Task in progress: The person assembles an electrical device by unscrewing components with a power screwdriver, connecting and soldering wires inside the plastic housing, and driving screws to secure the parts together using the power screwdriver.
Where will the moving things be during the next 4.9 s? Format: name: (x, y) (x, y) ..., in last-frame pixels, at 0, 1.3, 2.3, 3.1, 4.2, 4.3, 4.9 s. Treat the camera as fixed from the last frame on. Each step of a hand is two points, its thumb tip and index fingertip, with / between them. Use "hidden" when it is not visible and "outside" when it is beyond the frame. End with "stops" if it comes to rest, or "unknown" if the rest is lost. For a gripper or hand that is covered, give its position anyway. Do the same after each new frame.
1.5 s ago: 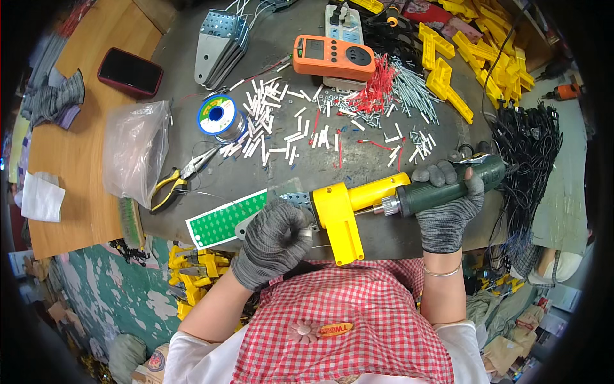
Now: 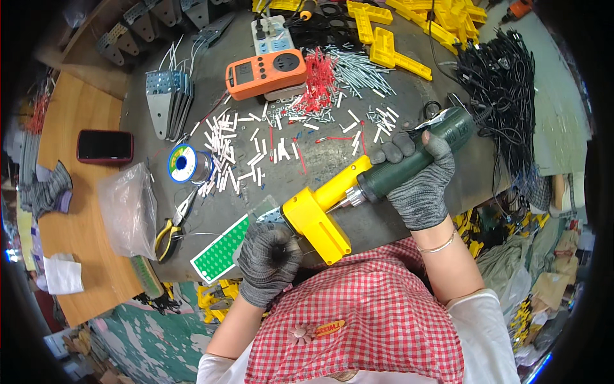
dark green power screwdriver: (408, 161) (407, 161) (408, 160) (483, 120) stops
assembled yellow heating tool with cord: (309, 213) (306, 214) (305, 213) (305, 211) (236, 225) stops
green sticker sheet: (221, 251) (221, 251) (221, 251) (221, 251) (221, 251) (221, 251) (216, 272)
left hand: (293, 241)/(285, 239) (289, 240)/(280, 239) (294, 241)/(285, 241) (317, 258)/(335, 242) (172, 223)/(166, 213) (192, 259)/(186, 260) (213, 282)/(212, 280)
right hand: (432, 136)/(416, 137) (429, 135)/(407, 128) (428, 137)/(411, 133) (481, 114)/(493, 103) (283, 51)/(284, 30) (305, 71)/(312, 60) (224, 264)/(215, 254)

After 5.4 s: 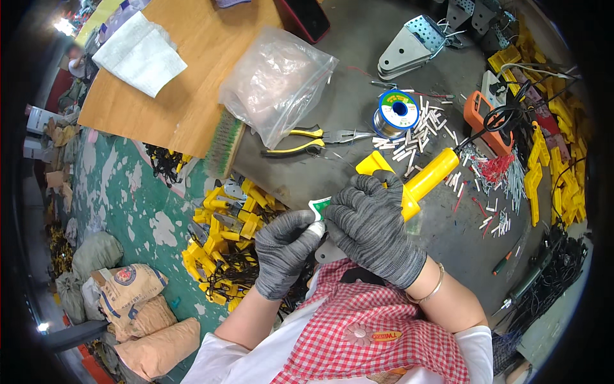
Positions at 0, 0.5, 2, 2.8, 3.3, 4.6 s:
green sticker sheet: (322, 207) (336, 208) (375, 213) stops
left hand: (320, 230)/(314, 217) (315, 229)/(310, 216) (210, 243)/(208, 229) (488, 142)/(492, 108) (468, 253)/(473, 239) (456, 256)/(472, 235)
right hand: (336, 227)/(334, 213) (366, 205)/(370, 197) (512, 159)/(511, 151) (490, 256)/(483, 247) (486, 258)/(494, 232) (570, 193)/(569, 202)

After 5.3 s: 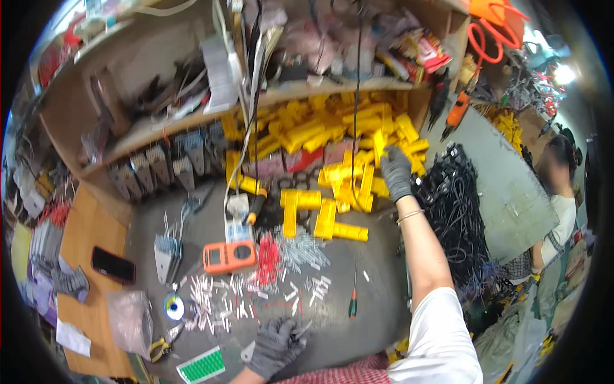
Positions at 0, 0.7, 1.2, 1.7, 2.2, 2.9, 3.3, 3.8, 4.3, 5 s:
grey metal heating plate with wires: (253, 351) (262, 361) (262, 361) (262, 361) (262, 361) (262, 361) (262, 361) (262, 361) (247, 362) (245, 360)
yellow plastic housing half: (379, 146) (237, 329) (252, 313) (265, 318) (272, 310) (270, 309) (273, 311) (295, 338) (293, 342) (289, 342)
long silver screws: hidden hidden hidden (311, 250) (308, 252) (286, 310) (274, 318) hidden hidden hidden
left hand: (303, 341)/(292, 326) (273, 347)/(259, 320) (268, 332)/(253, 315) (270, 329)/(258, 313) (278, 325)/(264, 306) (275, 328)/(263, 313) (277, 331)/(262, 314) (296, 357)/(280, 331) (290, 366)/(270, 332) (288, 364)/(271, 338)
right hand: (382, 157)/(385, 149) (298, 317)/(296, 303) (307, 248)/(307, 241) (321, 250)/(322, 245) (319, 267)/(319, 262) (284, 315)/(284, 303) (272, 325)/(277, 313) (311, 335)/(292, 326) (311, 351)/(304, 336) (384, 274)/(391, 252)

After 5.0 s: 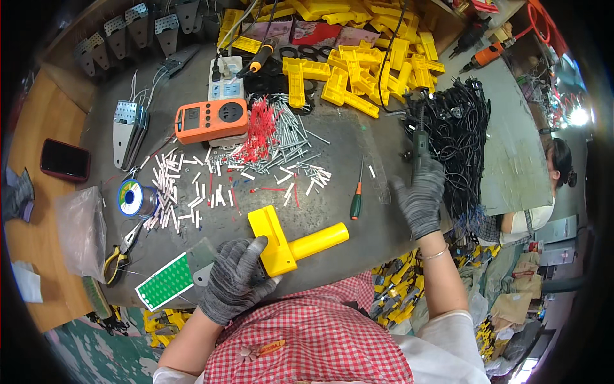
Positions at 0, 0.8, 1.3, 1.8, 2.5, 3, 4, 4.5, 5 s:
dark green power screwdriver: (421, 163) (373, 197) (369, 205) (368, 200) stops
grey metal heating plate with wires: (221, 271) (227, 270) (225, 270) (236, 268) (234, 270) stops
left hand: (275, 277)/(262, 238) (279, 276)/(266, 233) (278, 277)/(265, 238) (189, 175)/(186, 166) (250, 259)/(244, 252) (255, 261)/(246, 253) (253, 260)/(247, 252) (252, 263)/(246, 253) (256, 259)/(253, 250)
right hand: (396, 179)/(409, 157) (386, 184)/(380, 185) (384, 193)/(379, 195) (384, 188)/(377, 192) (383, 189)/(379, 186) (384, 189)/(378, 192) (385, 188)/(378, 189) (383, 189)/(377, 182) (383, 188)/(375, 177)

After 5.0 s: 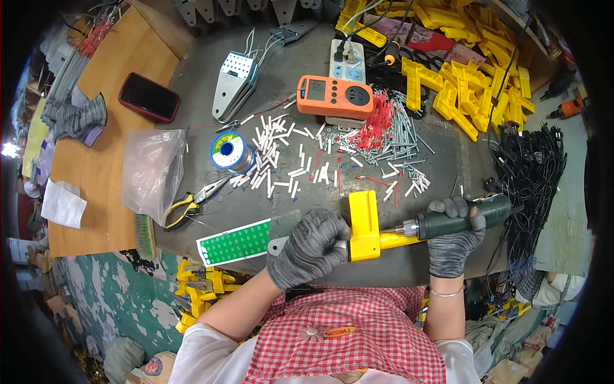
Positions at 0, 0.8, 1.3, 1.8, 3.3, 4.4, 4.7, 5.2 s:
dark green power screwdriver: (459, 218) (467, 237) (455, 235) (452, 235) (451, 237) (476, 157) stops
grey metal heating plate with wires: (307, 247) (307, 247) (298, 242) (298, 241) (300, 241) (314, 243) (327, 246) (324, 246)
yellow plastic housing half: (366, 233) (364, 232) (354, 232) (353, 233) (352, 233) (349, 232) (365, 253) (362, 249)
black power cord: hidden hidden hidden hidden hidden hidden (523, 235) (478, 233)
left hand: (342, 244)/(344, 235) (315, 145)/(309, 133) (325, 266)/(324, 261) (327, 266)/(323, 262) (326, 263)/(321, 262) (308, 258)/(305, 227) (313, 263)/(319, 243) (327, 263)/(337, 227)
right hand: (476, 211)/(471, 198) (481, 236)/(479, 218) (471, 232)/(467, 217) (468, 231)/(464, 215) (471, 234)/(463, 216) (516, 228)/(519, 224) (544, 206)/(537, 212) (419, 284)/(425, 257)

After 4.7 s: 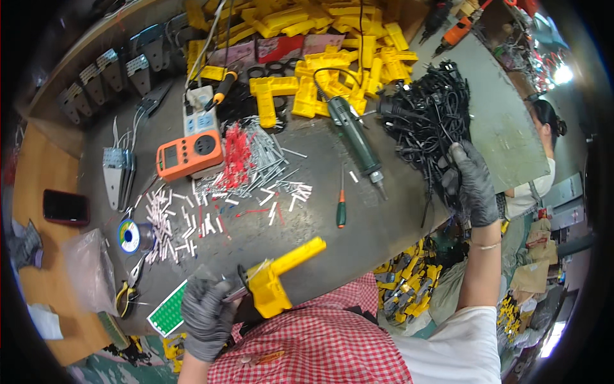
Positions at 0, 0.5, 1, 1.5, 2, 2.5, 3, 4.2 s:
grey metal heating plate with wires: (225, 289) (222, 290) (200, 298) (195, 288) stops
black power cord: (443, 184) (387, 209) (377, 220) (375, 224) stops
left hand: (238, 303)/(228, 285) (253, 297)/(239, 265) (255, 305)/(241, 273) (200, 245)/(191, 243) (226, 242)/(224, 236) (253, 257)/(250, 246) (257, 263)/(252, 249) (260, 270)/(256, 259)
right hand: (455, 146)/(451, 155) (351, 280)/(340, 256) (310, 212)/(301, 216) (280, 241)/(275, 236) (273, 241)/(271, 235) (264, 248)/(262, 246) (264, 253)/(261, 250) (271, 260)/(266, 248)

